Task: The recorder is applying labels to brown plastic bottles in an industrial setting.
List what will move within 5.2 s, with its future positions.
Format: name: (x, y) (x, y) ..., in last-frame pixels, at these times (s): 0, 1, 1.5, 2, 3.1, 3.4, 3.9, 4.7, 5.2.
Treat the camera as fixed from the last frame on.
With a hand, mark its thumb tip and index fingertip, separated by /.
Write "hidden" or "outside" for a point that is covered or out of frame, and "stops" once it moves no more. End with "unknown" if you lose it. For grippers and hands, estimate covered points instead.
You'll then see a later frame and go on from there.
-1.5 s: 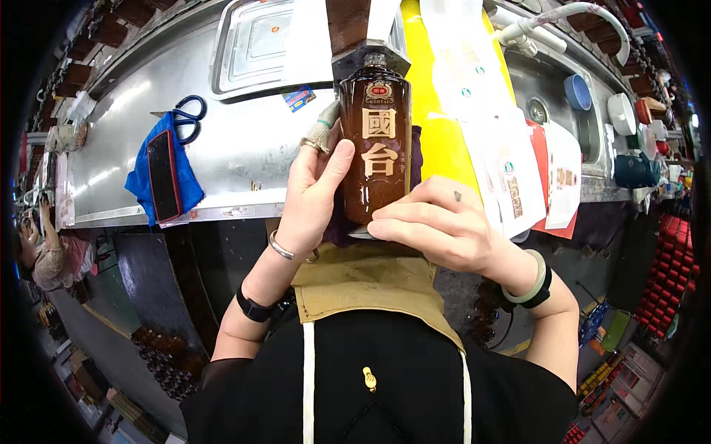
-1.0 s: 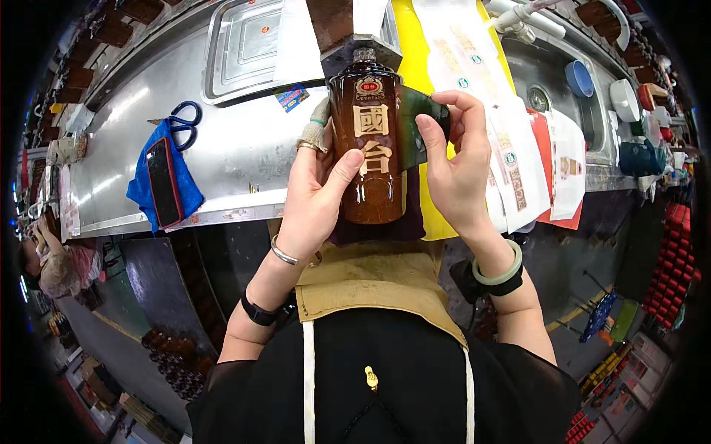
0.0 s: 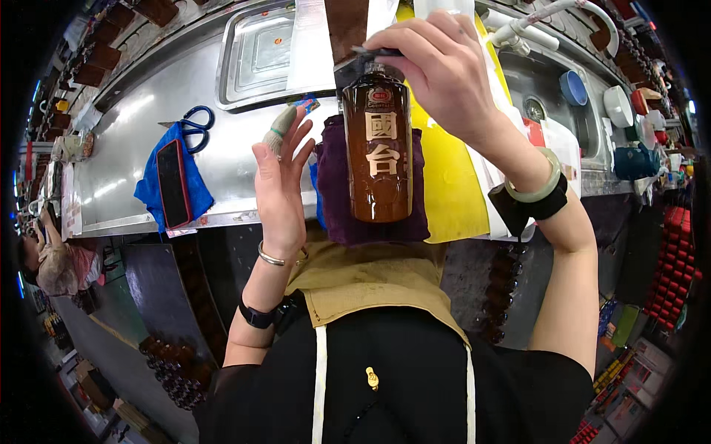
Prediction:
dark green squeegee card: (372, 54) (473, 131) (465, 125) (464, 123) (368, 57) (349, 155) (442, 64) (353, 176) (366, 250)
left hand: (245, 146)/(292, 109) (384, 236)/(400, 171) (374, 206)/(385, 127) (360, 222)/(372, 150) (287, 136)/(291, 50) (248, 148)/(261, 72) (389, 156)/(383, 88) (278, 230)/(287, 135) (378, 220)/(338, 148)
right hand: (384, 71)/(378, 58) (479, 124)/(489, 104) (473, 117)/(479, 97) (468, 119)/(475, 95) (391, 70)/(370, 51) (363, 158)/(345, 134) (449, 57)/(451, 37) (384, 193)/(352, 190) (402, 227)/(382, 228)

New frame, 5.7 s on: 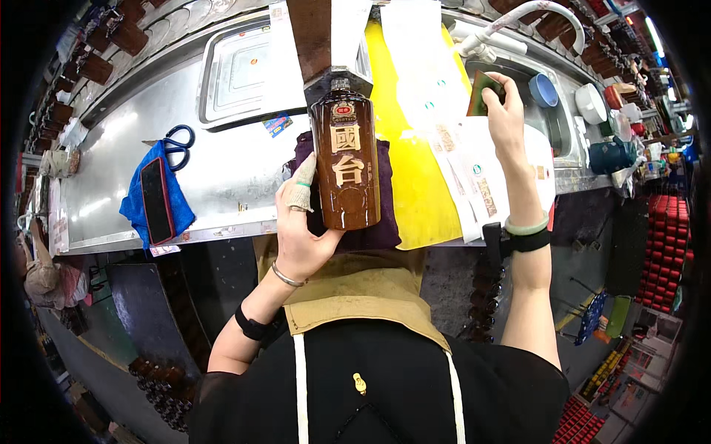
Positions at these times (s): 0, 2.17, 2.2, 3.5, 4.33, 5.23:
dark green squeegee card: (483, 94) (424, 195) (424, 195) (417, 197) stops
gold label strip with green seal: (431, 105) (357, 194) stops
left hand: (339, 216)/(312, 160) (307, 190)/(306, 178) (307, 189)/(307, 178) (321, 201)/(312, 174) stops
right hand: (481, 83)/(482, 76) (385, 191)/(393, 199) (384, 190)/(392, 197) (383, 188)/(383, 196) stops

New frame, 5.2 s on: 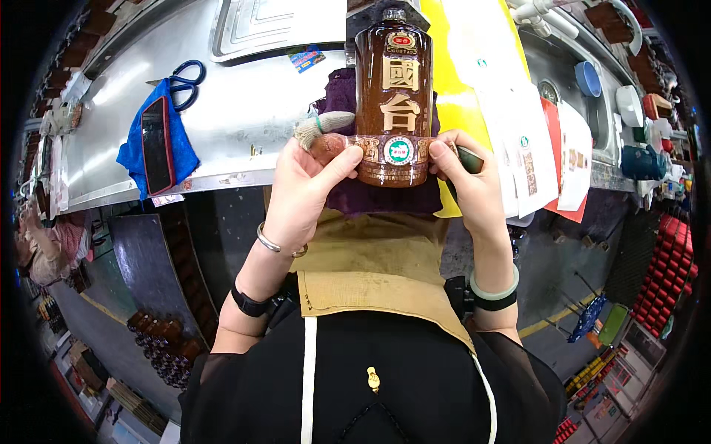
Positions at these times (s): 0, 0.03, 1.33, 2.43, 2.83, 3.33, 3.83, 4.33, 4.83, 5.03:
dark green squeegee card: (468, 160) (468, 160) (485, 162) (465, 153) (464, 152) (453, 153) (456, 156) (459, 158) (466, 155) (468, 152)
gold label strip with green seal: (398, 151) (398, 151) (400, 150) (385, 148) (389, 149) (393, 152) (399, 152) (400, 153) (376, 149) (376, 150)
left hand: (357, 151)/(346, 119) (357, 151)/(346, 119) (314, 139)/(300, 108) (397, 183)/(374, 112) (380, 175)/(367, 124) (386, 188)/(380, 149) (379, 180)/(382, 153) (376, 182)/(380, 150) (399, 184)/(360, 96) (411, 169)/(350, 91)
right hand: (429, 144)/(427, 154) (429, 144)/(427, 154) (433, 177)/(459, 121) (416, 149)/(435, 109) (419, 143)/(431, 108) (408, 150)/(421, 111) (445, 134)/(436, 110) (456, 146)/(460, 130) (475, 141)/(475, 122) (473, 143)/(473, 117)

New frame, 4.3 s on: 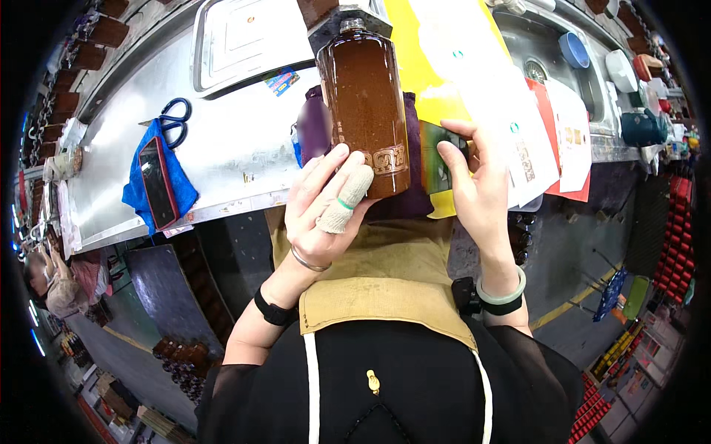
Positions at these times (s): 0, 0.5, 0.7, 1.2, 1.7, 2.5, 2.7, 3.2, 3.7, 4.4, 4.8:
dark green squeegee card: (444, 158) (450, 154) (451, 150) (435, 160) (427, 176) (379, 233) (464, 174) (386, 225) (457, 168) (477, 153) (463, 153)
gold label strip with green seal: (383, 161) (357, 162) (357, 162) (357, 161) (357, 160) (392, 156) (392, 155) (392, 156) (390, 157) (355, 161) (353, 161)
left hand: (365, 192)/(360, 163) (386, 192)/(332, 113) (394, 177)/(324, 108) (395, 180)/(341, 114) (375, 206)/(369, 159) (362, 188)/(342, 140) (373, 196)/(383, 175) (358, 181)/(325, 124) (371, 187)/(364, 145) (346, 189)/(369, 176) (348, 192)/(360, 175)
right hand: (439, 146)/(442, 129) (457, 138)/(454, 118) (454, 140)/(451, 114) (443, 165)/(441, 151) (444, 191)/(437, 176) (419, 228)/(402, 226) (463, 179)/(473, 168) (418, 220)/(408, 219) (456, 174)/(464, 164) (483, 161)/(496, 142) (463, 164)/(474, 146)

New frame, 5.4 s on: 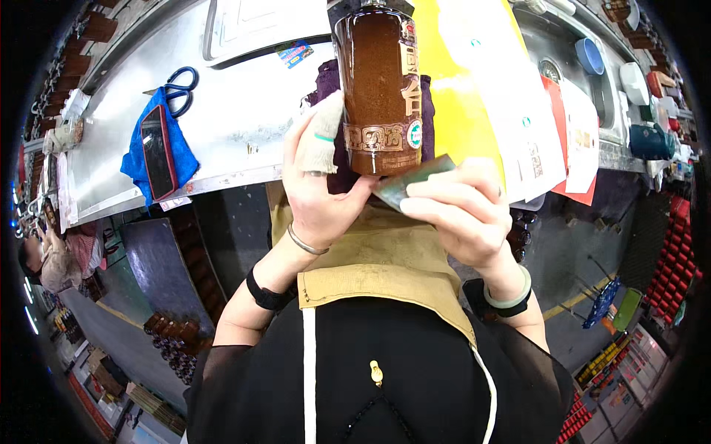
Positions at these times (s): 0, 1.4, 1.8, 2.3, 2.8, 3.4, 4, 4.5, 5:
dark green squeegee card: (409, 184) (448, 139) (418, 144) (392, 117) (388, 117) (423, 57) (353, 166) outside (396, 34)
gold label strip with green seal: (409, 135) (388, 141) (393, 138) (400, 142) (375, 140) (401, 136) (395, 139) (390, 142) (379, 144)
left hand: (366, 163)/(341, 103) (380, 171)/(358, 106) (367, 167)/(357, 112) (384, 162)/(328, 99) (369, 160)/(332, 100) (370, 165)/(338, 102) (361, 164)/(334, 100) (365, 168)/(338, 105) (359, 170)/(341, 104)
right hand: (429, 209)/(413, 196) (454, 147)/(454, 135) (429, 183)/(412, 170) (407, 131)/(398, 105) (410, 155)/(387, 147) (422, 86)/(419, 71) (380, 147)/(373, 129) (398, 20)/(397, 0) (410, 64)/(401, 48)

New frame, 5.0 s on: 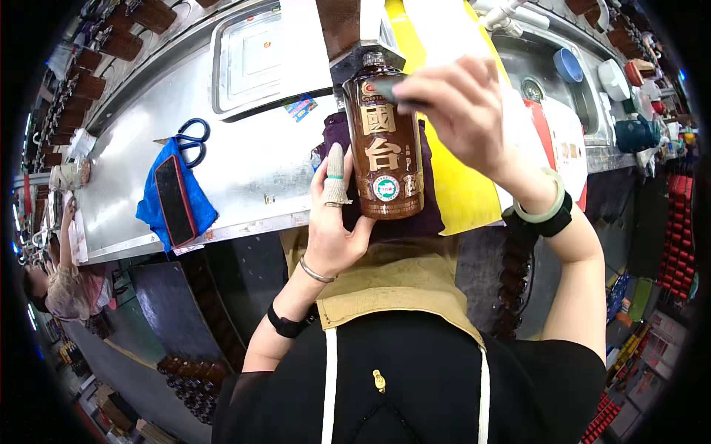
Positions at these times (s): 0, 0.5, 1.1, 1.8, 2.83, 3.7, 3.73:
dark green squeegee card: (394, 92) (362, 129) (449, 76) (461, 148) (477, 177) (396, 243) (398, 242)
gold label strip with green seal: (386, 188) (397, 186) (394, 186) (393, 184) (404, 182) stops
left hand: (368, 212)/(349, 154) (371, 214)/(349, 157) (377, 206)/(351, 135) (380, 202)/(407, 188) (390, 198)/(346, 130) (370, 206)/(352, 144) (370, 205)/(352, 144)
right hand: (408, 117)/(401, 105) (397, 151)/(378, 142) (445, 61)/(446, 38) (467, 134)/(468, 114) (476, 182)/(491, 166) (426, 242)/(414, 231) (425, 246)/(412, 235)

